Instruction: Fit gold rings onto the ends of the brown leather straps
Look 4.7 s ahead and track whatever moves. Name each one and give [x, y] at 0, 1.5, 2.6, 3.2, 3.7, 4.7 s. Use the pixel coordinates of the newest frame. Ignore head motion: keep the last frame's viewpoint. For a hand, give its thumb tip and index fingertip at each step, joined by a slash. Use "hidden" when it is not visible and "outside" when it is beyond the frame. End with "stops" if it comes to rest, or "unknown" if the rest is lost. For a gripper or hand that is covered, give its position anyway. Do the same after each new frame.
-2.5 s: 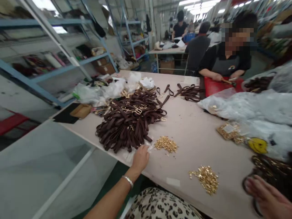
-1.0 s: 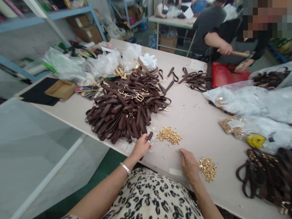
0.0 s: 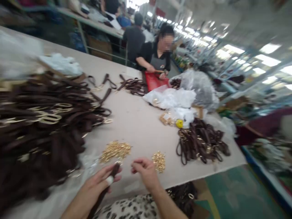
brown leather strap with gold ring: hidden [122, 174] [119, 173] [114, 171] [117, 170] [120, 169]
right hand: [132, 165]/[132, 164] [127, 175]/[131, 172] [151, 171]/[150, 169] [153, 169]/[152, 166] [150, 162]/[150, 159] [124, 171]/[124, 169]

